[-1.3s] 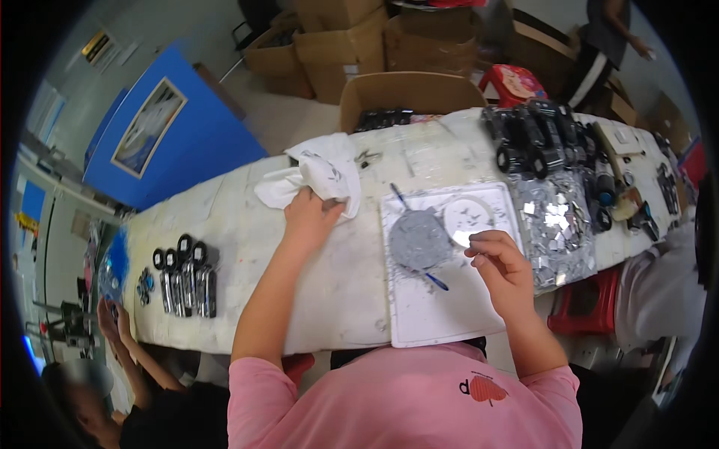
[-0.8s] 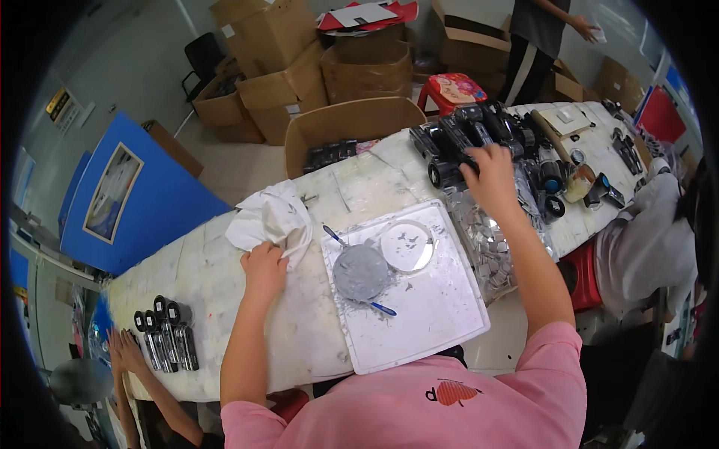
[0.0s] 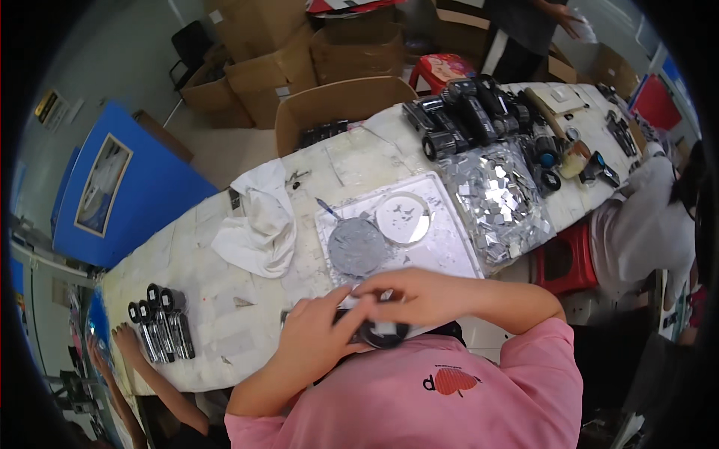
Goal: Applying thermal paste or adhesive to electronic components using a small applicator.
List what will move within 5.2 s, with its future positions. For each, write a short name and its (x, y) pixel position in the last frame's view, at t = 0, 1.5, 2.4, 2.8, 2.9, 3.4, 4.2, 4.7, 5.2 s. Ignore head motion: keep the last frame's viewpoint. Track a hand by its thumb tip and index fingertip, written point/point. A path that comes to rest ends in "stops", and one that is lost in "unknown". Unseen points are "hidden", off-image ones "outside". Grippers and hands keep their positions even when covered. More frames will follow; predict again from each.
black handheld fan housing: (348, 326) (284, 327) (285, 315) stops
blue-handled applicator: hidden hidden (381, 278) (391, 267) (394, 273) (386, 287) (350, 294) (364, 289) (335, 292)
small square metal plate: hidden (313, 310) (306, 302) (305, 302) (306, 301) (306, 302) (310, 296) (315, 293) (321, 291)
left hand: (360, 343)/(361, 295) (314, 326)/(304, 319) (308, 314)/(301, 311) (308, 314)/(302, 309) (308, 313)/(301, 309) (307, 317)/(300, 310) (312, 307)/(299, 295) (320, 312)/(319, 294) (315, 325)/(297, 303)
right hand: (380, 310)/(361, 287) (323, 306)/(321, 299) (390, 287)/(392, 277) (405, 284)/(402, 277) (410, 290)/(406, 284) (399, 298)/(401, 295) (366, 309)/(362, 303) (376, 297)/(376, 291) (348, 293)/(352, 294)

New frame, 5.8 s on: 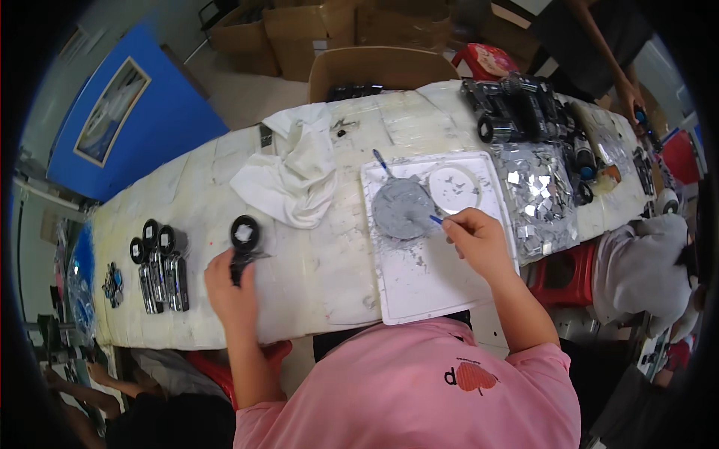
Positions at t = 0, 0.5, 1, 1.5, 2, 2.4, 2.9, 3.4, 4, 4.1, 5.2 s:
black handheld fan housing: (240, 256) (212, 259) stops
black handheld fan housing: (481, 112) (485, 111) (480, 107) (403, 332) (314, 302) (283, 292) (298, 294) (306, 298) (305, 289) (305, 289) (310, 285)
blue-handled applicator: (435, 219) (438, 226) (438, 226) (438, 226) (438, 226) (438, 226) (438, 226) (438, 226) (413, 236) (426, 230) (441, 236)
small square metal plate: (244, 232) (215, 230) (213, 235) stops
small square metal plate: hidden hidden hidden hidden hidden hidden (522, 173) (325, 279) (316, 276) (317, 275) hidden
left hand: (248, 268)/(230, 250) (245, 264)/(218, 241) (278, 262)/(259, 232) (376, 350)/(389, 281) (315, 307)/(304, 268) (294, 290)/(282, 268) (300, 294)/(301, 287) (324, 292)/(323, 285) (322, 290)/(325, 270) (322, 290)/(325, 270) (329, 284)/(332, 259)
right hand: (445, 226)/(444, 224) (483, 144)/(490, 120) (477, 109)/(477, 108) (391, 319)/(378, 317) (523, 180)/(527, 171) (523, 192)/(521, 188) (520, 180)/(520, 174) (343, 277)/(334, 269) (410, 253)/(406, 234) (425, 244)/(422, 227) (453, 249)/(452, 240)

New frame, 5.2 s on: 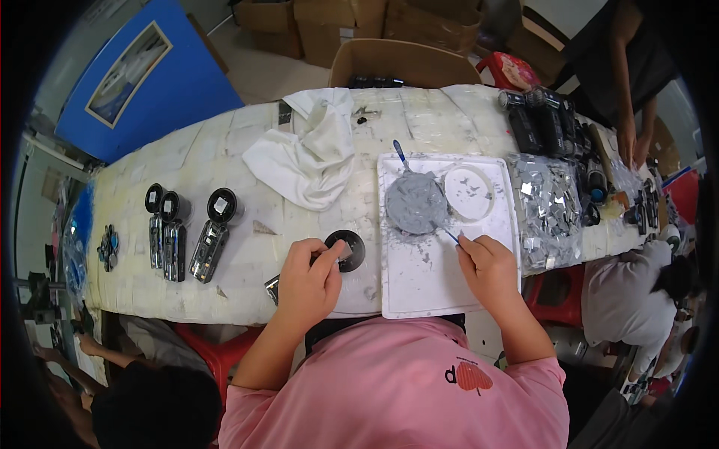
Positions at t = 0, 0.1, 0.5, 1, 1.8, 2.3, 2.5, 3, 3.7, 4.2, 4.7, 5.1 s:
blue-handled applicator: (452, 236) (452, 236) (442, 229) (447, 238) (449, 233) (446, 243) (439, 251) (360, 258) (409, 238) (372, 246) (415, 237) (449, 237)
small square metal plate: hidden hidden (333, 259) (336, 259) (330, 248) (333, 247) (331, 249) (335, 245) (346, 232) stops
left hand: (333, 269)/(340, 244) (332, 269)/(340, 245) (334, 269)/(337, 245) (337, 271)/(339, 252) (328, 263)/(332, 248) (329, 260)/(330, 242) (326, 263)/(325, 243) (333, 261)/(309, 245) (345, 248)/(348, 237) (326, 283)/(319, 280) outside outside
right hand: (461, 251)/(462, 241) (461, 250)/(462, 241) (445, 252)/(445, 232) (359, 256)/(355, 248) (453, 244)/(457, 233) (454, 260)/(455, 253) (446, 265)/(445, 253) (371, 274)/(364, 260) (417, 253)/(413, 238) (388, 264)/(381, 247) (430, 255)/(425, 240) (459, 253)/(457, 239)

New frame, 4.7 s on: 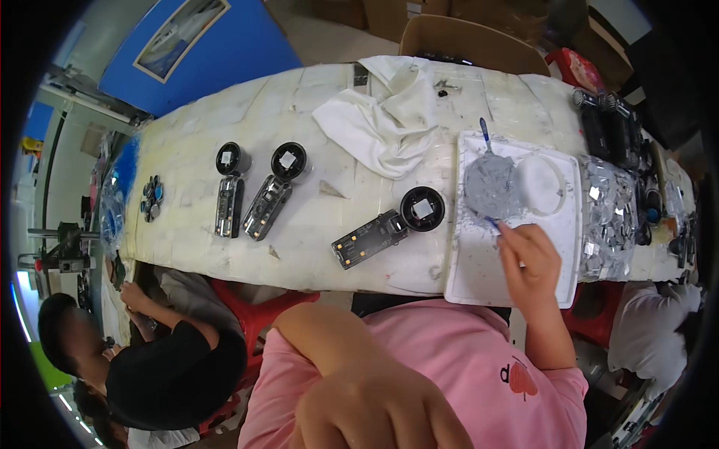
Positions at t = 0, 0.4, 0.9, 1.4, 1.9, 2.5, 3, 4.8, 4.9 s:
black handheld fan housing: (389, 228) (389, 228) (389, 228) (389, 228) (389, 228) (389, 228) (295, 193) (301, 195) (301, 195)
black handheld fan housing: (593, 126) (593, 126) (593, 126) (593, 126) (593, 126) (593, 126) (598, 125) (399, 232) (399, 233)
blue-handled applicator: (492, 222) (520, 228) (473, 234) (438, 230) (514, 226) (519, 235) stops
small square metal plate: (422, 209) (422, 209) (422, 209) (422, 209) (422, 209) (422, 209) (305, 165) (312, 163) (312, 163)
left hand: outside/(332, 443) outside/(365, 448) outside outside (352, 379)/(349, 405) (414, 247)/(395, 209) (307, 199)/(266, 176) (402, 236)/(401, 227) (402, 236)/(401, 227)
right hand: (502, 243)/(501, 227) (526, 246)/(527, 232) (485, 256)/(486, 237) (456, 255)/(453, 241) (517, 249)/(521, 233) (519, 251)/(527, 227) (589, 158)/(599, 151) (596, 207)/(596, 205) (598, 207)/(598, 205)

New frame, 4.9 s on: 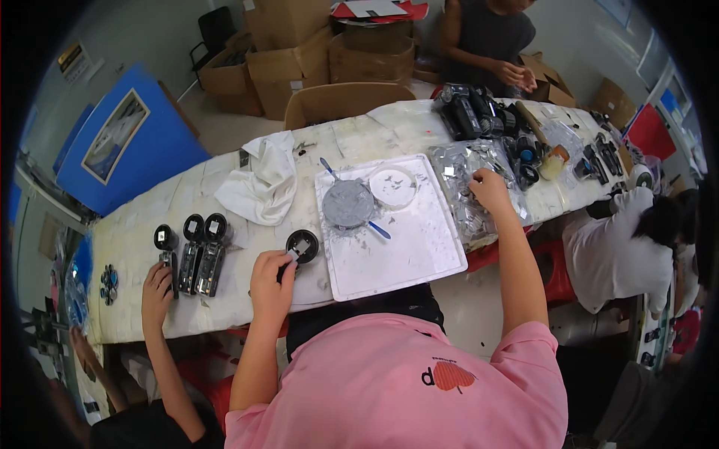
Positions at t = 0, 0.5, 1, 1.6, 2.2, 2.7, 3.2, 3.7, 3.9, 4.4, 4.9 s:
blue-handled applicator: (377, 229) (377, 229) (381, 231) (385, 234) (389, 231) (354, 242) (323, 253) (361, 223) (369, 225) (358, 226) (322, 239)
small square metal plate: hidden (363, 223) (291, 262) (295, 258) (294, 253) (303, 249) (304, 250) hidden hidden hidden (311, 238)
left hand: (292, 268)/(288, 260) (290, 271)/(282, 265) (293, 271)/(283, 267) (294, 268)/(290, 252) (292, 264)/(288, 256) (298, 261)/(293, 251) (298, 262)/(278, 252) (310, 243)/(308, 232) (311, 250)/(311, 234) (311, 258)/(309, 235) (307, 275)/(285, 244)
right hand: (471, 182)/(473, 181) (376, 221)/(369, 219) (304, 249)/(302, 250) (387, 240)/(390, 228) (394, 243)/(395, 240) (359, 247)/(358, 247) (336, 269)/(325, 255) (369, 234)/(368, 224) (376, 233)/(374, 226) (367, 234)/(363, 228) (340, 252)/(330, 241)

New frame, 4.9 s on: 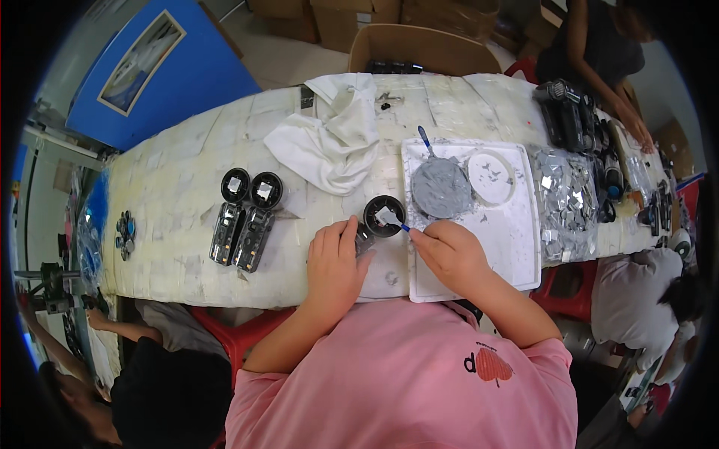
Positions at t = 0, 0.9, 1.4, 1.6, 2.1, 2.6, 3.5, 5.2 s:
black handheld fan housing: (359, 239) (246, 227) stops
black handheld fan housing: (565, 116) (565, 116) (561, 97) (512, 151) (353, 238) (343, 249) (343, 249) (356, 240)
blue-handled applicator: (404, 228) (464, 227) (464, 227) (464, 227) (464, 227) (464, 227) (464, 227) (402, 240)
small square metal plate: (385, 216) (249, 199) (246, 193) stops
small square metal plate: hidden hidden hidden hidden hidden (356, 243) (356, 240) (374, 229)
left hand: (371, 256)/(354, 219) (257, 232)/(216, 216) (278, 234)/(237, 207) (355, 221)/(333, 163) (372, 257)/(380, 205) (353, 254)/(355, 235) (355, 251)/(352, 236) (368, 244)/(352, 227)
right hand: (420, 245)/(414, 234) (554, 144)/(570, 125) (554, 120)/(569, 104) (536, 179)/(502, 159) (560, 202)/(563, 196) (577, 198)/(579, 194) (449, 211)/(450, 193) (415, 253)/(411, 243)

